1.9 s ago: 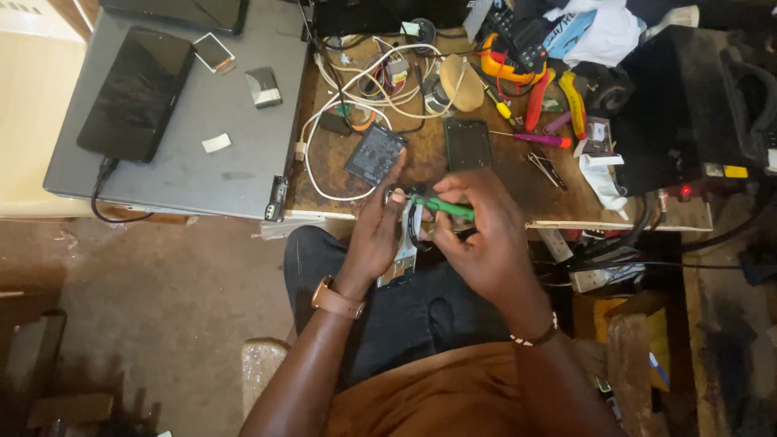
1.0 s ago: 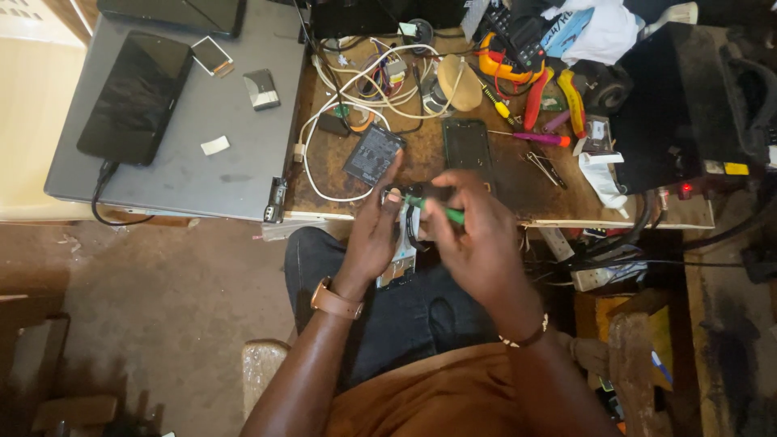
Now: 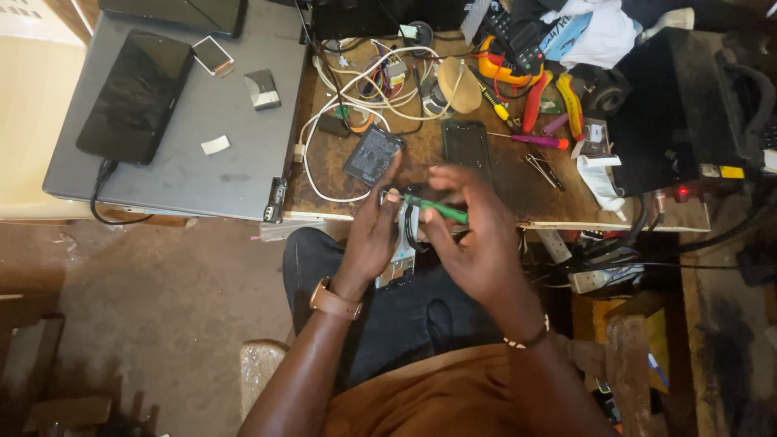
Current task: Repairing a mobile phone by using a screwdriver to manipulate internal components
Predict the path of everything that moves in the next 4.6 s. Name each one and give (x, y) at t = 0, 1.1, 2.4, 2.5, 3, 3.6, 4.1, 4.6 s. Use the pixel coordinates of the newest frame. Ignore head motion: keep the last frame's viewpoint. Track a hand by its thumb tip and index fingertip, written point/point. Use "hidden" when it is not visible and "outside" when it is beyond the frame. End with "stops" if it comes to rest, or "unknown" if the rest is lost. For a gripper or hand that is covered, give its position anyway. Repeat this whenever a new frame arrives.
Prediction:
green screwdriver: (437, 209) (438, 213) (534, 181) (532, 181) (533, 182) (475, 199) stops
left hand: (391, 190)/(397, 149) (394, 187)/(404, 148) (394, 190)/(402, 158) (392, 189)/(402, 160) (386, 188)/(409, 166) (403, 209)/(422, 173) stops
right hand: (434, 208)/(439, 165) (433, 217)/(432, 186) (537, 182)/(533, 171) (534, 182)/(529, 171) (537, 182)/(531, 171) (485, 203)/(480, 186) (476, 202)/(472, 184) (472, 205)/(469, 187)

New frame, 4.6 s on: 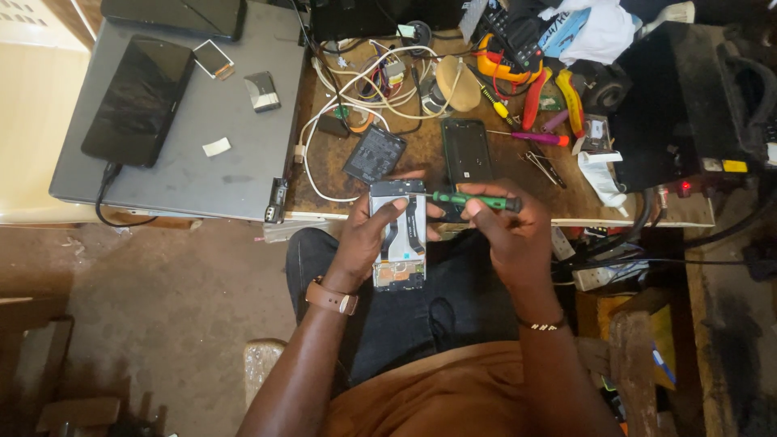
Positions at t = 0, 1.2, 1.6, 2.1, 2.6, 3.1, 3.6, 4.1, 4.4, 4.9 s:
green screwdriver: (469, 199) (441, 206) (443, 202) (441, 201) (442, 203) (443, 200) (442, 200) (440, 199) (444, 199) (449, 195)
left hand: (405, 208)/(422, 175) (397, 196)/(406, 176) (403, 199)/(415, 183) (402, 193)/(408, 191) (400, 205)/(406, 199) (415, 203)/(421, 198) (402, 200)/(408, 195) (406, 195)/(411, 187) (407, 199)/(415, 190) (402, 197)/(408, 187)
right hand: (470, 205)/(467, 187) (449, 201)/(437, 179) (445, 194)/(438, 178) (438, 196)/(436, 167) (437, 206)/(437, 164) (437, 207)/(431, 171) (437, 205)/(429, 171) (434, 205)/(436, 168) (435, 204)/(438, 154) (443, 203)/(450, 156)

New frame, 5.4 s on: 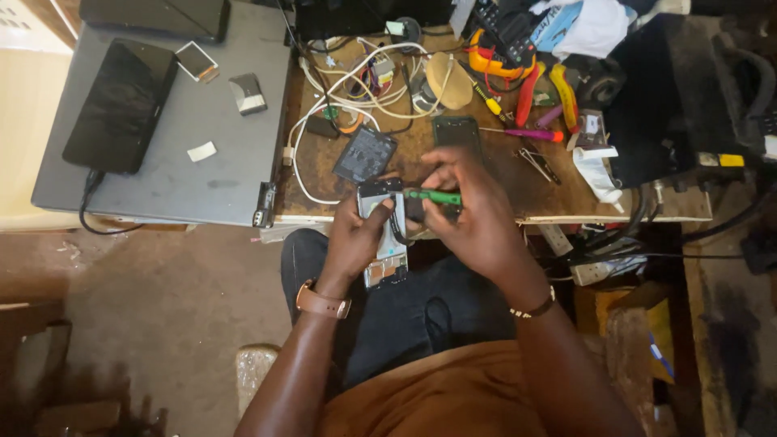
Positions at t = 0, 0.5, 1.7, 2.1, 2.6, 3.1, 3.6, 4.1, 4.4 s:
green screwdriver: (436, 197) (427, 199) (504, 170) (497, 171) (497, 173) (439, 202) stops
left hand: (401, 211)/(405, 202) (390, 202)/(396, 193) (392, 205)/(400, 198) (392, 202)/(404, 195) (389, 202)/(401, 184) (348, 182)/(389, 169) (354, 180)/(386, 169) stops
right hand: (426, 203)/(425, 158) (417, 206)/(413, 167) (512, 171)/(502, 157) (504, 175)/(493, 158) (506, 179)/(497, 161) (442, 202)/(425, 187) stops

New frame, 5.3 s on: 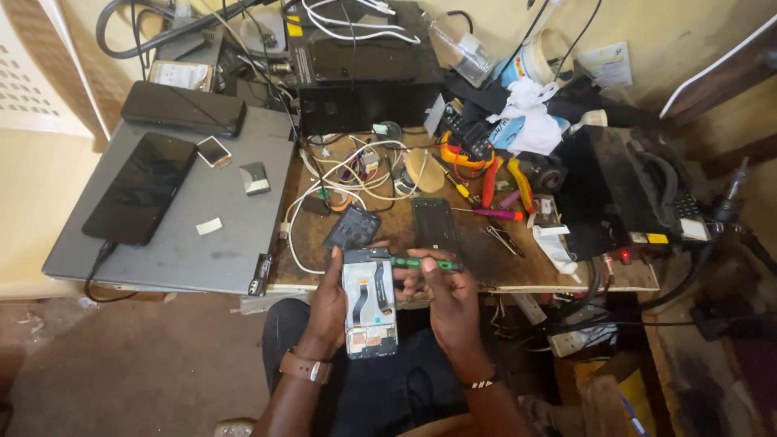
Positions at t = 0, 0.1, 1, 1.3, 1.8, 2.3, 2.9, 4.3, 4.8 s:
green screwdriver: (420, 263) (418, 264) (411, 269) (403, 284) (403, 275) (401, 265) stops
left hand: (338, 248)/(387, 242) (342, 247)/(381, 243) (342, 246)/(387, 239) (338, 248)/(375, 236) (345, 248)/(385, 235) (344, 248)/(378, 243) (347, 240)/(355, 232) (344, 245)/(353, 244) (349, 243)/(362, 239)
right hand: (428, 260)/(414, 252) (426, 261)/(411, 253) (412, 267)/(403, 255) (393, 283)/(382, 266) (388, 265)/(377, 245) (400, 271)/(386, 233) (396, 263)/(386, 247) (392, 270)/(383, 231) (388, 266)/(385, 236)

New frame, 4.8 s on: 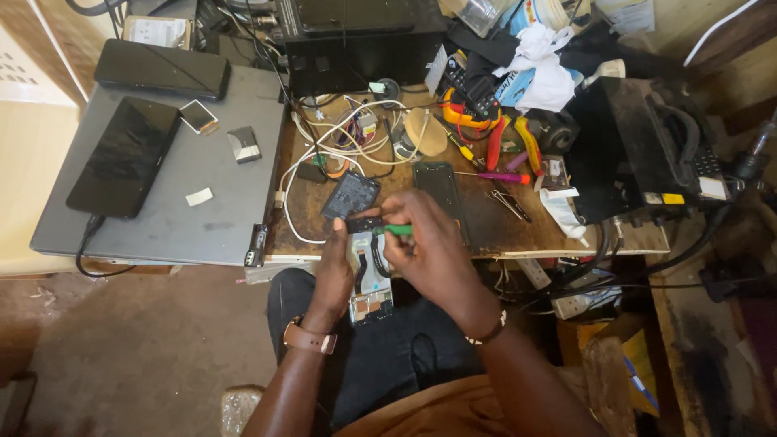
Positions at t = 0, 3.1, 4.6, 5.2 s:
green screwdriver: (396, 229) hidden hidden (414, 206)
left hand: (343, 212)/(357, 207) (346, 218)/(384, 211) (345, 218)/(388, 219) (347, 213)/(373, 210)

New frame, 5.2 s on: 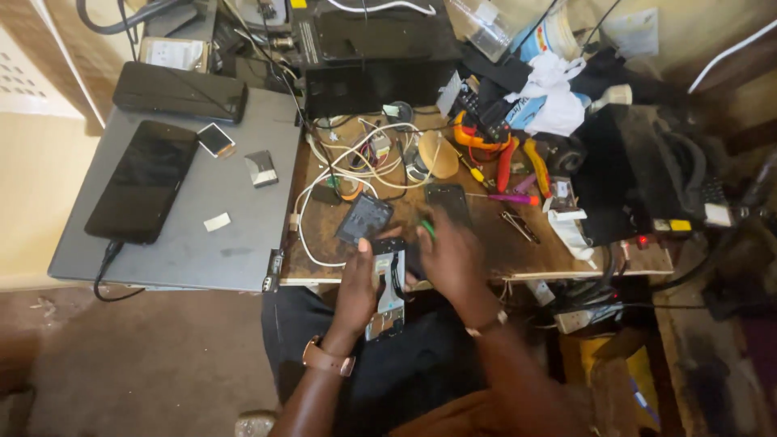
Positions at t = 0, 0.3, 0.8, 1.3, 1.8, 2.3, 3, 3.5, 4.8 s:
opened phone with exposed flex cables: (387, 289) (389, 291) (392, 302) (385, 311) (391, 295) (402, 296) (433, 404) (442, 408) (406, 316)
black remote control: (483, 115) (483, 115) (483, 148) (533, 351) hidden hidden hidden hidden hidden
yellow and black screwdriver: (472, 170) (472, 170) (472, 170) (472, 170) (472, 170) (472, 170) (472, 170) (472, 170) (541, 236)
left hand: (367, 238)/(390, 233) (367, 255)/(372, 242) (371, 262)/(386, 247) (386, 283)/(379, 260) (362, 272)/(370, 252) (377, 259)/(360, 256) (385, 371)/(427, 338) (392, 376)/(437, 340) (365, 272)/(420, 260)
right hand: (419, 234)/(422, 218) (479, 154)/(489, 139) (496, 168)/(524, 131) (554, 370)/(541, 344) (449, 269)/(456, 266) (448, 284)/(448, 272) (561, 255)/(571, 241) (522, 222)/(523, 199) (567, 250)/(570, 245)

